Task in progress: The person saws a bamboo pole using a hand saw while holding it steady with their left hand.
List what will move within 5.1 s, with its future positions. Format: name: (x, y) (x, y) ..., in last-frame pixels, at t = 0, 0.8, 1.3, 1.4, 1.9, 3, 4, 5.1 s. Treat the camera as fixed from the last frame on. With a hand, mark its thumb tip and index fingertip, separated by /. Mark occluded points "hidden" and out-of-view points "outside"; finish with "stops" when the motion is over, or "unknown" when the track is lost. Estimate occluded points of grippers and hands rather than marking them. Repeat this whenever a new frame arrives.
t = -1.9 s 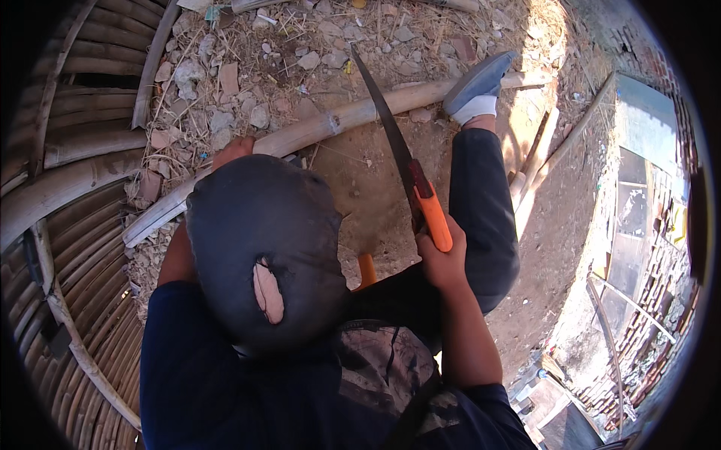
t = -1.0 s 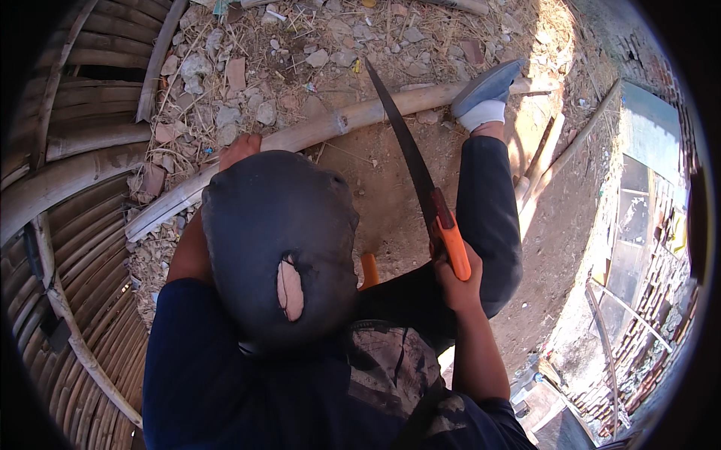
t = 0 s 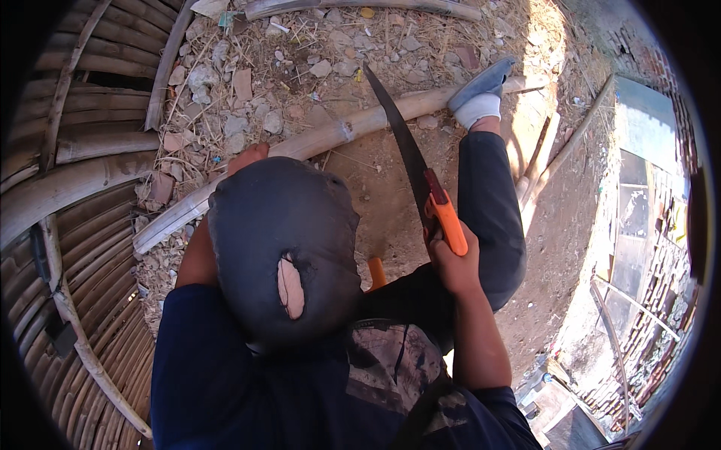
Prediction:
hand saw with orange handle: (413, 161) (431, 154) (450, 137) (476, 122) (499, 149) (427, 171) (439, 185) (408, 145)
long bamboo pole: (346, 128) (352, 120) (345, 123) (344, 123) (350, 123) (340, 111) (338, 112) (336, 118)
left hand: (272, 158)/(264, 147) (269, 155)/(263, 140) (270, 159)/(264, 138) (271, 158)/(265, 138) (265, 165)/(257, 150) (260, 156)/(246, 135) (256, 160)/(252, 138) (265, 163)/(253, 145)
right hand: (438, 236)/(436, 232) (455, 228)/(455, 224) (502, 181)/(502, 181) (534, 178)/(534, 178) (534, 237)/(537, 234) (449, 259)/(454, 254) (462, 269)/(464, 264) (436, 229)/(437, 225)

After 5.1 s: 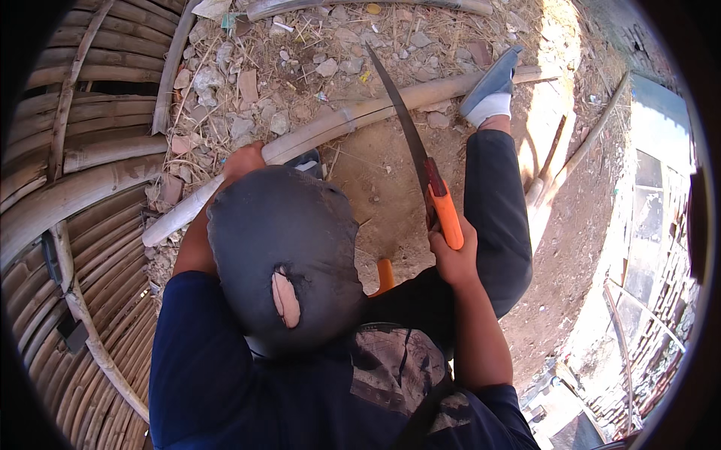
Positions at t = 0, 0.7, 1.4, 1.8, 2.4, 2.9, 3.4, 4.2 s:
hand saw with orange handle: (417, 150) (429, 159) (431, 153) (439, 154) (447, 152) (438, 167) (432, 172) (419, 146)
long bamboo pole: (346, 119) (353, 116) (350, 115) (354, 107) (351, 110) (361, 115) (348, 114) (350, 113)
left hand: (274, 165)/(261, 147) (274, 160)/(264, 146) (223, 177)/(221, 165) (215, 170)/(213, 163) (238, 169)/(239, 157) (239, 164)/(234, 155) (252, 153)/(251, 138) (268, 169)/(259, 145)
right hand: (443, 238)/(445, 234) (450, 242)/(449, 237) (458, 237)/(460, 230) (458, 239)/(460, 233) (462, 238)/(466, 235) (455, 262)/(457, 256) (452, 262)/(456, 258) (440, 233)/(442, 229)

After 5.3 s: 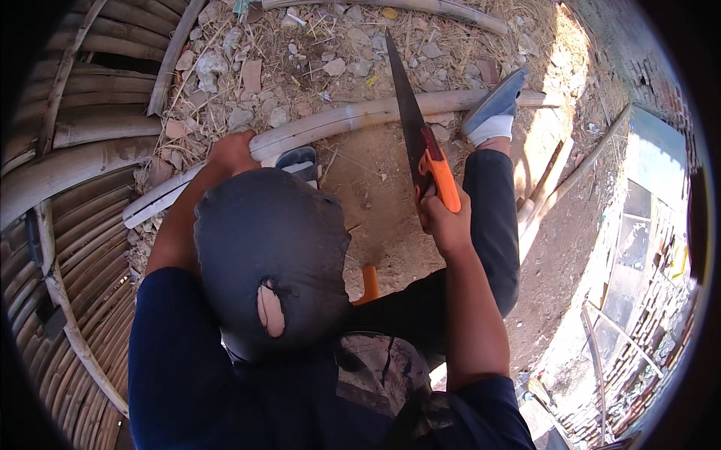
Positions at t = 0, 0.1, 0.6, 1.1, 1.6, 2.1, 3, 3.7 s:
hand saw with orange handle: (415, 129) (424, 156) (444, 192) (415, 145) (444, 186) (422, 183) (425, 167) (466, 172)
right hand: (429, 214)/(430, 210) (444, 244)/(444, 238) (463, 278)/(463, 268) (440, 232)/(441, 227) (465, 272)/(466, 266) (452, 271)/(454, 266) (446, 251)/(448, 249) (473, 277)/(476, 268)

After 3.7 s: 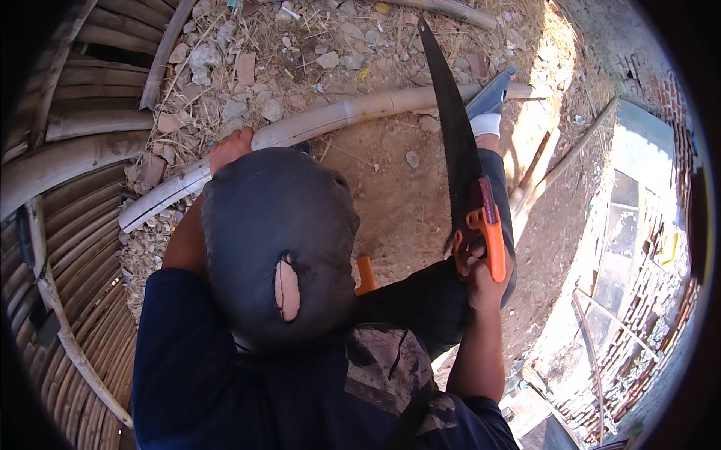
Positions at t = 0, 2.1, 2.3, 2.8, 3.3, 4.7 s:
hand saw with orange handle: (463, 160) (429, 157) (428, 155) (442, 168) (423, 179) (407, 141)
long bamboo pole: (347, 111) (333, 102) (334, 102) (339, 106) (330, 106) (329, 103)
left hand: (261, 150)/(249, 134) (253, 140)/(258, 116) (257, 143)/(259, 121) (267, 141)/(265, 117) (258, 143)/(260, 122) (261, 146)/(259, 124)
right hand: (473, 260)/(475, 252) (458, 237)/(460, 234) (454, 245)/(457, 238) (454, 269)/(460, 258) (446, 266)/(447, 259) (434, 221)/(433, 217)

